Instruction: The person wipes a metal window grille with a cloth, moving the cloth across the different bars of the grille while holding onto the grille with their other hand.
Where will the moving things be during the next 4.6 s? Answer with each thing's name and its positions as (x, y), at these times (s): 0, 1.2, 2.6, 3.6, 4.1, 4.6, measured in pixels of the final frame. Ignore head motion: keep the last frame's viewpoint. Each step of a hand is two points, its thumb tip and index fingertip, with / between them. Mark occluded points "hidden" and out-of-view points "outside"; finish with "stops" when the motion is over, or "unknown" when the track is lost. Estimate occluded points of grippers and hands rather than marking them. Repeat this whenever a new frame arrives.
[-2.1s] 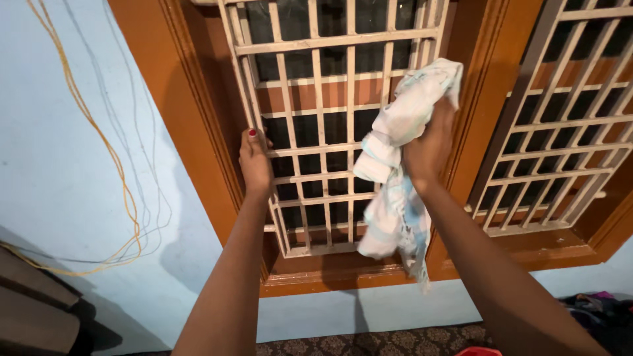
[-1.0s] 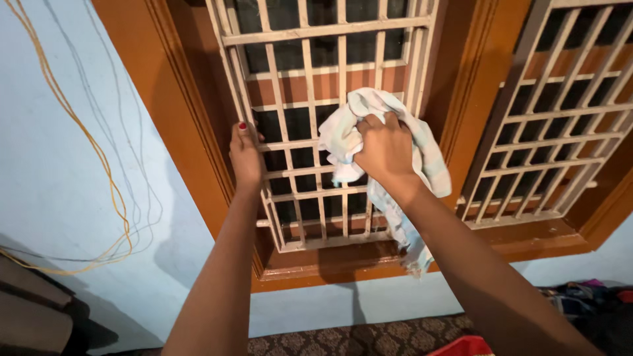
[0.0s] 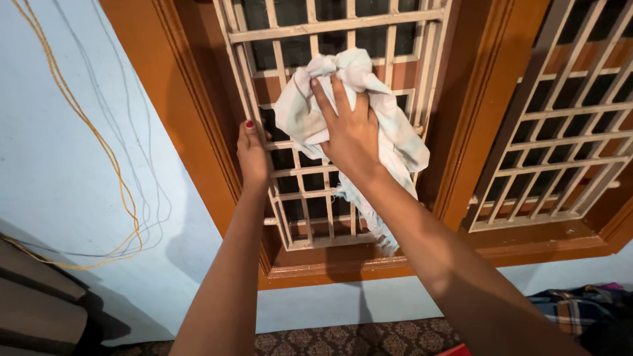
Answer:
white and blue checked cloth: (354, 133) (305, 135) (285, 147) (284, 136) (297, 204) (234, 181)
left hand: (248, 121)/(264, 126) (255, 127)/(252, 117) (262, 135)/(257, 123) (238, 128)/(212, 124) (251, 170)/(227, 175) (267, 130)/(243, 93)
right hand: (320, 136)/(314, 81) (291, 137)/(277, 85) (275, 144)/(272, 109) (233, 111)/(220, 78) (241, 170)/(232, 151) (250, 104)/(250, 81)

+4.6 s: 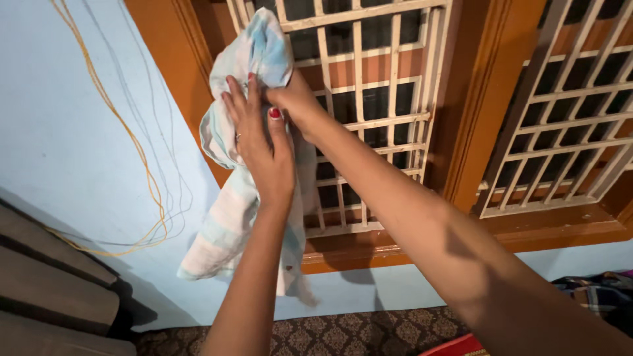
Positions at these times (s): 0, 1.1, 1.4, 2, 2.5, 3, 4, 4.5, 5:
white and blue checked cloth: (245, 163) (286, 167) (261, 122) (255, 148) (249, 211) (245, 154) (250, 141) (253, 76) (268, 80)
left hand: (274, 111)/(251, 77) (273, 124)/(249, 118) (271, 130)/(255, 86) (272, 143)/(257, 123) (282, 198)/(274, 187) (243, 152)/(236, 130) (271, 124)/(253, 108) (252, 27)/(236, 9) unknown
right hand: (259, 91)/(259, 69) (391, 70)/(393, 59) (390, 72)/(392, 57) (393, 72)/(394, 61) (392, 70)/(393, 59) (392, 69)/(393, 61) (393, 70)/(395, 61) stops

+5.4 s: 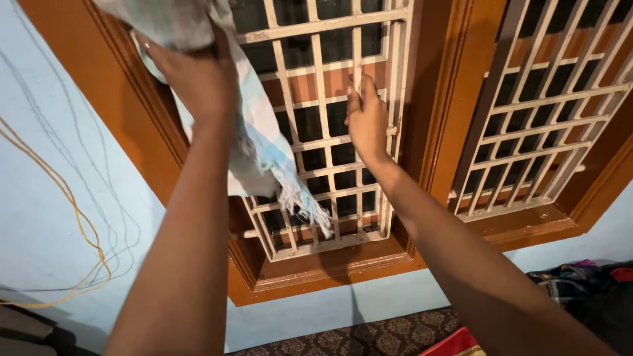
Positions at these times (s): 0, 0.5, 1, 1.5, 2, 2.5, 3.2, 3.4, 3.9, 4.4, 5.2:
white and blue checked cloth: (229, 99) (246, 150) (263, 98) (240, 67) (232, 56) (246, 61) outside outside (370, 22) (387, 13) (398, 4)
left hand: (220, 36)/(140, 29) (252, 139)/(194, 108) (237, 19)/outside (250, 26)/outside (234, 18)/outside outside outside outside outside outside outside
right hand: (349, 88)/(351, 78) (347, 88)/(351, 75) (350, 87)/(353, 80) (307, 60)/(312, 28) outside (217, 10)/outside outside outside outside outside outside

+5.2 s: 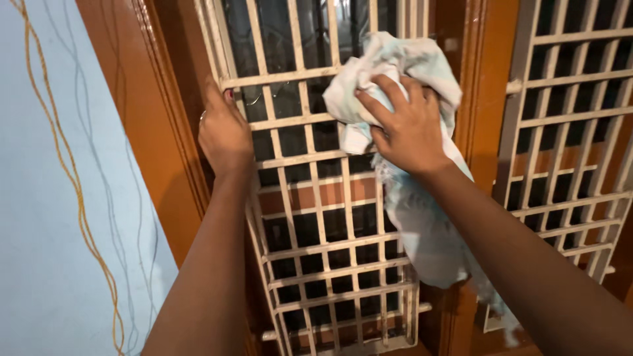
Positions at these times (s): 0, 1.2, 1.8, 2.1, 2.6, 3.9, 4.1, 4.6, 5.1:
white and blue checked cloth: (410, 148) (400, 127) (408, 144) (403, 144) (412, 144) (413, 209) (421, 249) (423, 281) (394, 217)
left hand: (227, 94)/(207, 75) (224, 97)/(204, 76) (223, 99)/(201, 75) (223, 97)/(202, 74) (225, 97)/(205, 75) (223, 102)/(201, 80) (223, 106)/(205, 83) stops
right hand: (375, 127)/(358, 94) (377, 55)/(401, 14) (390, 72)/(429, 20) (392, 80)/(431, 29) (421, 103)/(429, 46) (402, 185)/(398, 148) (404, 221)/(394, 200) (401, 242)/(386, 227) (380, 185)/(387, 150)

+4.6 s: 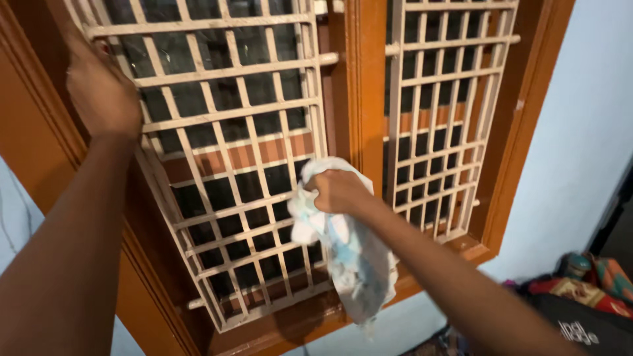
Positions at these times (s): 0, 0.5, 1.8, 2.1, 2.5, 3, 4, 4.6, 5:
white and blue checked cloth: (344, 229) (312, 171) (330, 233) (302, 195) (300, 216) (291, 202) (275, 207) (283, 240) (270, 219)
left hand: (94, 58)/(60, 21) (101, 57)/(65, 23) (98, 60)/(63, 21) (97, 56)/(60, 18) (105, 63)/(68, 24) (126, 81)/(85, 49) (151, 141)/(128, 107) (150, 144)/(129, 108) (153, 143)/(132, 110)
right hand: (322, 196)/(309, 184) (296, 141)/(299, 104) (322, 204)/(319, 192) (289, 172)/(281, 138) (289, 198)/(288, 185) (275, 181)/(273, 149) (245, 197)/(246, 164) (255, 207)/(255, 198) (246, 200)/(252, 185)

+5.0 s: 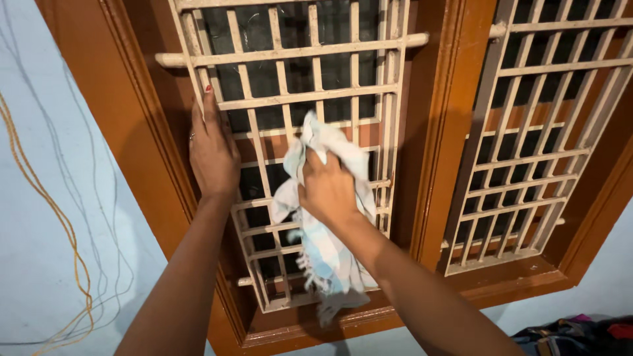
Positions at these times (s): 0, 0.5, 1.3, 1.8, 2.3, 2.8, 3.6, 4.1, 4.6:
white and blue checked cloth: (324, 208) (327, 238) (321, 238) (323, 225) (296, 206) (296, 213) (296, 205) (271, 214) (266, 228)
left hand: (222, 121)/(207, 87) (219, 121)/(206, 85) (211, 128)/(197, 83) (214, 131)/(198, 87) (217, 132)/(197, 91) (217, 130)/(199, 91) (215, 130)/(199, 91) (219, 134)/(201, 94) (214, 127)/(209, 99)
right hand: (303, 185)/(310, 171) (299, 188)/(305, 185) (301, 187)/(302, 184) (307, 202)/(307, 179) (279, 186)/(285, 133) (281, 166)/(290, 141) (281, 178)/(303, 141) (259, 165)/(261, 150) (251, 164)/(263, 139)

